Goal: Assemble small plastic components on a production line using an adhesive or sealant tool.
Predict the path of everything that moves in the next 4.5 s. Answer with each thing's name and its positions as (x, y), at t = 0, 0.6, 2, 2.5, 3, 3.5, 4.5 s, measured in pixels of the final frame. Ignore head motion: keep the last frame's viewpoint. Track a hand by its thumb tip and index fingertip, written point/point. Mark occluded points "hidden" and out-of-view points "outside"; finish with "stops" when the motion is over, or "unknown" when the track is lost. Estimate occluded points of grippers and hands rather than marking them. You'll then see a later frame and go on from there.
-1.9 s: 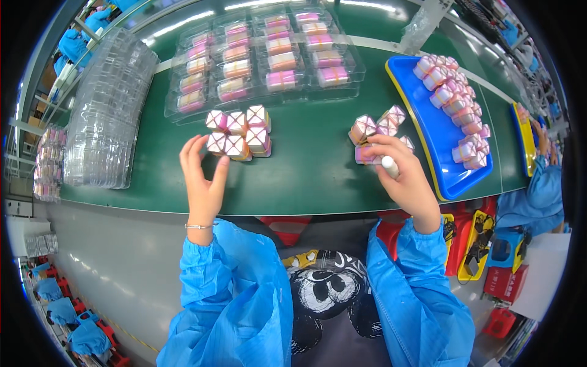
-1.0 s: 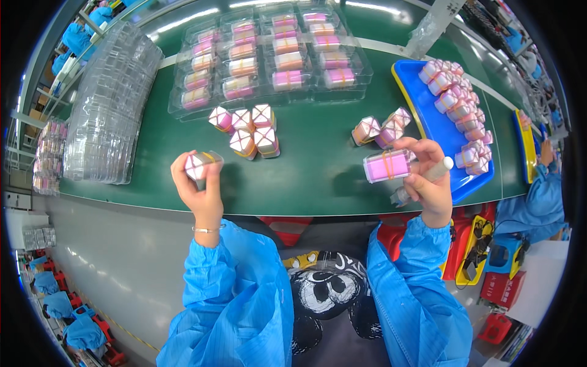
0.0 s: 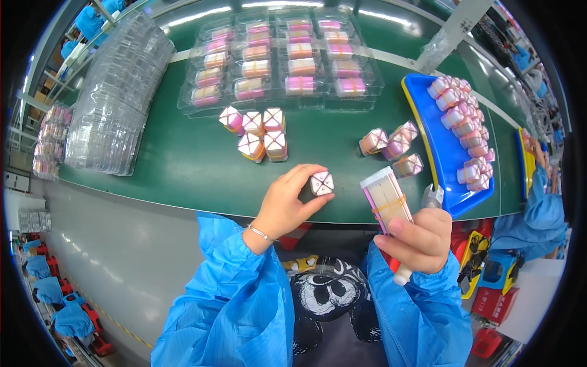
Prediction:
white-capped adhesive applicator: (417, 237) (417, 235) (357, 167) (344, 172) (345, 170) (416, 155) (382, 175)
rubber-banded pink and white component bundle: (388, 202) (394, 208) hidden (387, 167) stops
rubber-banded pink and white component bundle: (321, 183) (321, 185) (325, 183) (320, 186) (322, 187) (324, 179) (361, 162)
left hand: (327, 197)/(323, 171) (326, 198)/(324, 171) (331, 198)/(322, 173) (330, 197)/(320, 179) (330, 199)/(323, 179) (328, 193)/(325, 165) (270, 164)/(255, 138)
right hand: (387, 240)/(374, 239) (383, 239)/(378, 242) (344, 142)/(325, 139) (314, 163)/(303, 165) (313, 160)/(305, 162) (405, 128)/(392, 121) (375, 178)/(362, 157)

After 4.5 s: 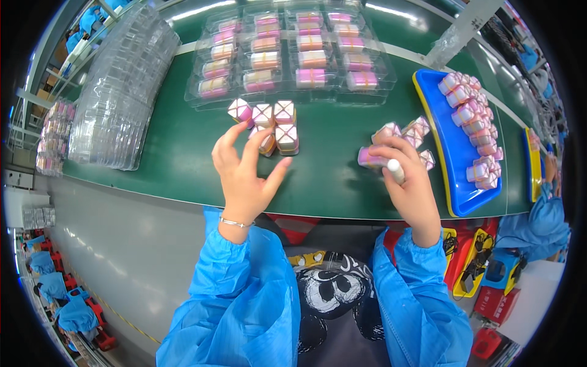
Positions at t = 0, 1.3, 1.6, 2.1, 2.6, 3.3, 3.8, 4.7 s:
white-capped adhesive applicator: (394, 171) (366, 172) (371, 174) (370, 170) (364, 161) (384, 172) (385, 148) (385, 149)
rubber-banded pink and white component bundle: (373, 157) hidden hidden hidden (372, 145) stops
rubber-banded pink and white component bundle: (287, 139) (342, 183) (341, 182) (342, 182) (323, 183) (361, 156) (339, 150) (345, 155)
rubber-banded pink and white component bundle: (263, 140) (263, 140) (263, 140) (263, 140) (263, 140) (267, 148) (294, 163) (277, 154)
left hand: (280, 158)/(266, 131) (348, 194)/(341, 169) (348, 196)/(342, 170) (348, 195)/(341, 172) (305, 166)/(329, 145) (279, 154)/(259, 136) (302, 175)/(289, 149) (288, 162)/(271, 143)
right hand: (386, 173)/(374, 152) (340, 159)/(327, 153) (345, 161)/(331, 161) (349, 155)/(337, 156) (338, 162)/(345, 165) (374, 175)/(361, 154) (348, 125)/(355, 143) (353, 133)/(363, 155)

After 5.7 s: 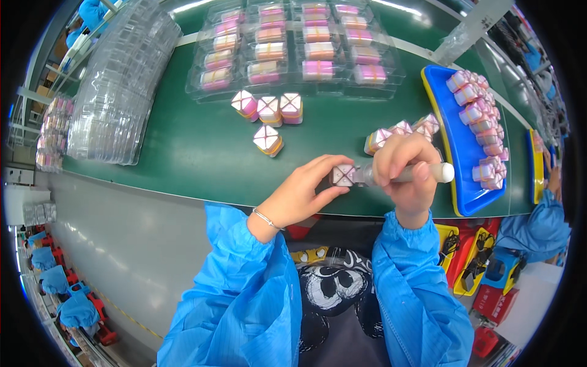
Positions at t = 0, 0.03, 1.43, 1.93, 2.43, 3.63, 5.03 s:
white-capped adhesive applicator: (404, 173) (402, 173) (378, 190) (374, 210) (382, 183) (429, 196) (363, 168)
rubber-banded pink and white component bundle: (343, 175) (342, 176) (320, 197) (324, 216) (338, 185) (395, 163) (395, 163)
rubber-banded pink and white component bundle: (268, 140) (268, 140) (268, 140) (268, 140) (268, 140) (334, 178) (335, 177)
left hand: (344, 191)/(349, 163) (344, 191)/(349, 163) (305, 164)/(336, 154) (313, 177)/(345, 182) (339, 197)/(329, 158) (341, 189)/(333, 160) (346, 189)/(339, 169)
right hand: (421, 166)/(391, 171) (417, 166)/(390, 172) (345, 190)/(343, 175) (343, 211)/(341, 189) (349, 184)/(353, 154) (438, 175)/(428, 147) (329, 155)/(320, 159)

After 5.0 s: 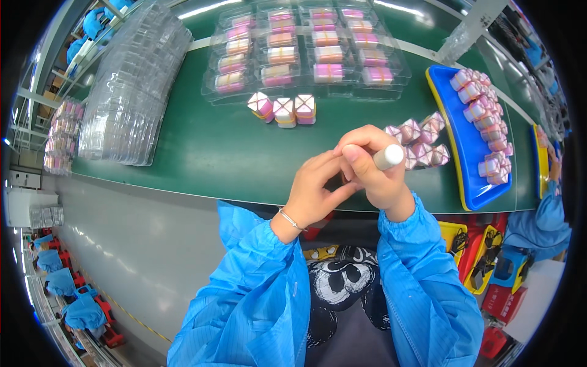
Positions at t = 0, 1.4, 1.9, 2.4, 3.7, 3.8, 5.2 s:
white-capped adhesive applicator: (376, 162) (369, 161) (387, 172) (424, 175) (366, 166) (366, 165) (405, 177)
rubber-banded pink and white component bundle: (348, 174) (334, 176) (379, 152) stops
rubber-banded pink and white component bundle: (305, 108) (305, 108) (303, 106) (344, 176) (341, 182) (341, 181) (363, 172)
left hand: (359, 186)/(352, 167) (296, 161)/(331, 137) (313, 117)/(302, 93) (355, 190)/(343, 167) (352, 195)/(345, 168) (352, 195)/(345, 166) (337, 172)/(302, 120)
right hand: (344, 151)/(336, 155) (344, 166)/(339, 161) (385, 176)/(374, 154) (435, 151)/(425, 124) (333, 160)/(324, 158) (334, 160)/(324, 159) (373, 177)/(370, 158)

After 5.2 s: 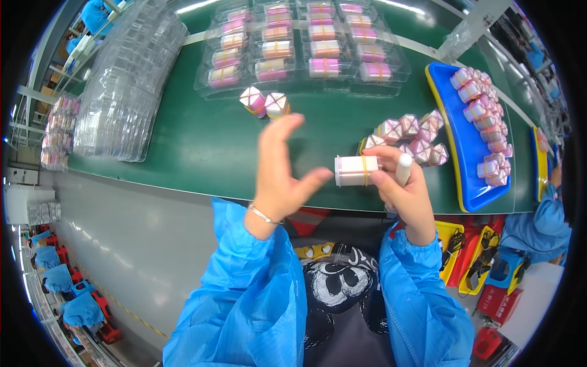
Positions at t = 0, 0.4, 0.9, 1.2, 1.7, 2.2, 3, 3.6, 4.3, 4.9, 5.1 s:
white-capped adhesive applicator: (401, 176) (407, 188) (423, 194) (425, 200) (414, 197) (481, 202) (504, 201) (522, 200) (356, 160) stops
rubber-banded pink and white component bundle: (358, 171) (369, 171) (385, 175) (389, 181) (377, 174) (441, 180) (527, 177) stops
rubber-banded pink and white component bundle: (253, 101) (255, 101) (257, 108) (258, 108) (259, 110) (259, 110) (250, 115) (262, 128) (334, 176) stops
left hand: (330, 170)/(295, 116) (271, 116)/(251, 87) (269, 118)/(250, 92) (269, 118)/(249, 92) (340, 193)/(335, 163) (294, 176)/(296, 173) (256, 138)/(228, 104) (275, 138)/(253, 103) (349, 181)/(329, 163) (349, 183)/(334, 161) (345, 188)/(330, 171)
right hand: (368, 176)/(365, 156) (383, 189)/(377, 178) (393, 195)/(402, 195) (395, 203)/(411, 202) (385, 198)/(396, 183) (461, 187)/(469, 168) (525, 169)/(528, 182) (539, 193)/(527, 165) (333, 148)/(315, 133) (319, 154)/(314, 155) (324, 151)/(322, 156)

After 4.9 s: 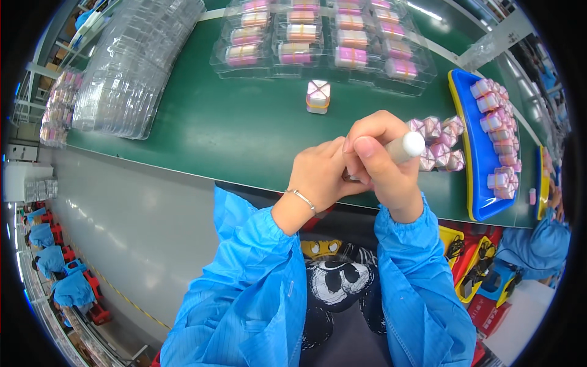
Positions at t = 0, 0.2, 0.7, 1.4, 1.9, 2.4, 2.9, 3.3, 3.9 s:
white-capped adhesive applicator: (389, 154) (392, 153) (387, 161) (365, 159) (410, 191) (458, 197) (392, 159) (386, 164) (385, 165)
rubber-banded pink and white component bundle: (351, 172) (350, 172) (347, 172) (331, 174) (383, 174) (405, 162) hidden hidden hidden
rubber-banded pink and white component bundle: (317, 96) (317, 96) (317, 96) (317, 96) (317, 96) (353, 171) (349, 173) stops
left hand: (366, 180)/(354, 155) (363, 184)/(350, 165) (358, 185)/(348, 162) (275, 142)/(339, 122) (326, 113)/(306, 80) (357, 184)/(352, 154) (360, 184)/(351, 157) (359, 185)/(350, 159) (356, 187)/(356, 154)
right hand: (354, 145)/(346, 146) (359, 144)/(354, 149) (350, 150)/(351, 157) (343, 158)/(343, 149) (392, 190)/(388, 172) (447, 168)/(442, 141) (365, 144)/(350, 123) (351, 155)/(337, 145) (351, 153)/(349, 157)

